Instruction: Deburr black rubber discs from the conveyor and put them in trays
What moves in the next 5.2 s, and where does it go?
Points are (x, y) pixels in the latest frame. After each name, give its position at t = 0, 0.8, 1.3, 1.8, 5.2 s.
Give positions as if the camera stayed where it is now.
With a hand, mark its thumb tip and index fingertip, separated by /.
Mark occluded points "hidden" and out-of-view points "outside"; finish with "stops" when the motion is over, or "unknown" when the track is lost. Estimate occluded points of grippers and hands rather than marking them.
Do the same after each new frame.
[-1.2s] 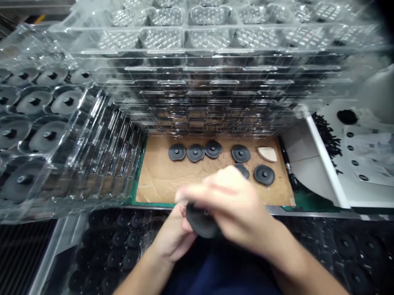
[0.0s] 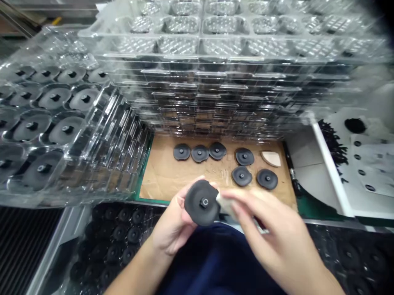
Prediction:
black rubber disc: (203, 202) (232, 213) (206, 210) (184, 208) (154, 196)
white wedge-shaped pad: (225, 204) (238, 195) (217, 190) (167, 194) (207, 181)
left hand: (197, 221)/(206, 180) (226, 218)/(233, 187) unknown
right hand: (231, 207)/(215, 199) (267, 207)/(253, 196) (229, 194)/(205, 195) (188, 193)/(168, 199) unknown

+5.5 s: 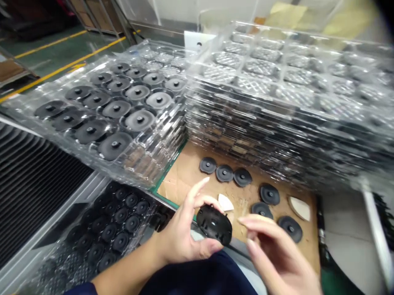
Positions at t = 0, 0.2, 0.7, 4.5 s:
black rubber disc: (214, 225) (234, 241) (274, 281) hidden
left hand: (221, 246)/(207, 179) (242, 268)/(232, 193) outside/(265, 221) (201, 196)/(205, 194)

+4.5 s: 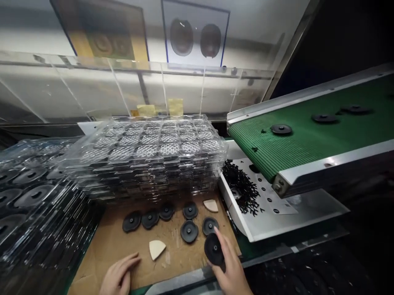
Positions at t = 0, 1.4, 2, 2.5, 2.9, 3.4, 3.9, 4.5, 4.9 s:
black rubber disc: (215, 250) outside (105, 277) (124, 248) (126, 254) (129, 268) outside (117, 283) (112, 278)
white wedge-shaped pad: (156, 249) (156, 249) (154, 253) (131, 234) (109, 255) (143, 256) (100, 277) (118, 274) (148, 258)
left hand: (131, 267)/(139, 260) outside (88, 289)/(110, 258) (114, 254)/(129, 240) (125, 256)/(136, 242) (112, 284)/(141, 254) (112, 294)/(142, 267) (107, 293)/(133, 261) (102, 291)/(126, 252)
right hand: (217, 259)/(214, 231) outside/(166, 282) (155, 258)/(157, 241) (134, 242)/(127, 233) (120, 260)/(110, 251) (143, 264)/(134, 257) (123, 270)/(108, 275) (136, 278)/(117, 276) (149, 268)/(137, 256)

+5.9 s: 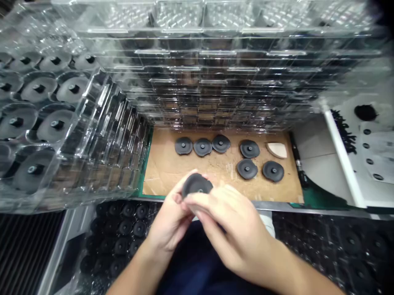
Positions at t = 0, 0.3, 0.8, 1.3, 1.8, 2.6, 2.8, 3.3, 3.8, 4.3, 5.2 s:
black rubber disc: (198, 191) (198, 199) (211, 194) (199, 187) (191, 187) (194, 180) (190, 176) (195, 182) (191, 184) (219, 207) (200, 190)
white wedge-shaped pad: (193, 205) (196, 212) (233, 194) (208, 201) (233, 183) (217, 183) (218, 184) (219, 179) (228, 189) (224, 175) (224, 195)
left hand: (201, 196)/(197, 172) (202, 212)/(201, 175) (212, 214)/(205, 171) (199, 193)/(192, 167) (189, 197)/(187, 169) (193, 186)/(184, 158) (190, 182)/(179, 157) (193, 191)/(186, 164) (187, 196)/(183, 163) (218, 221)/(214, 181) (209, 206)/(189, 170)
right hand: (198, 205)/(184, 198) (210, 217)/(190, 201) (241, 212)/(226, 200) (227, 198)/(212, 189) (225, 191)/(216, 181) (220, 184)/(216, 176) (215, 187)/(216, 178) (212, 200)/(202, 191) (232, 191)/(225, 180) (232, 199)/(214, 192) (222, 208)/(209, 196)

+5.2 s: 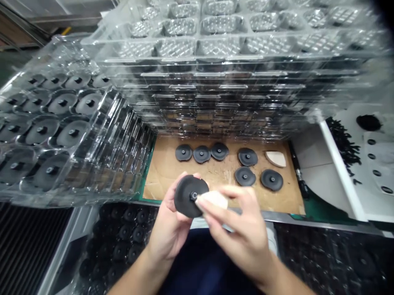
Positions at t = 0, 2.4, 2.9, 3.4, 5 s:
black rubber disc: (191, 196) (197, 210) (198, 216) (192, 192) (199, 201)
white wedge-shaped pad: (213, 202) (230, 189) (181, 197) (220, 182) (205, 186)
left hand: (199, 211)/(184, 177) (195, 217)/(206, 189) (192, 215)/(198, 182) (186, 201)/(188, 176) (211, 216)/(169, 169)
right hand: (211, 213)/(199, 201) (226, 193)/(219, 186) (208, 196)/(190, 196) (213, 187)/(204, 177) unknown

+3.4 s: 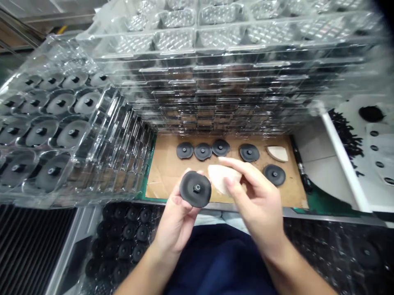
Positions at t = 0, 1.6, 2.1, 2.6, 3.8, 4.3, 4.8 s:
black rubber disc: (196, 188) (204, 197) (213, 209) hidden hidden hidden hidden
black rubber disc: hidden hidden outside outside outside (250, 212) (201, 201)
white wedge-shaped pad: (223, 178) (208, 182) stops
left hand: (190, 197)/(191, 172) (216, 212)/(172, 165) (206, 219)/(209, 201) unknown

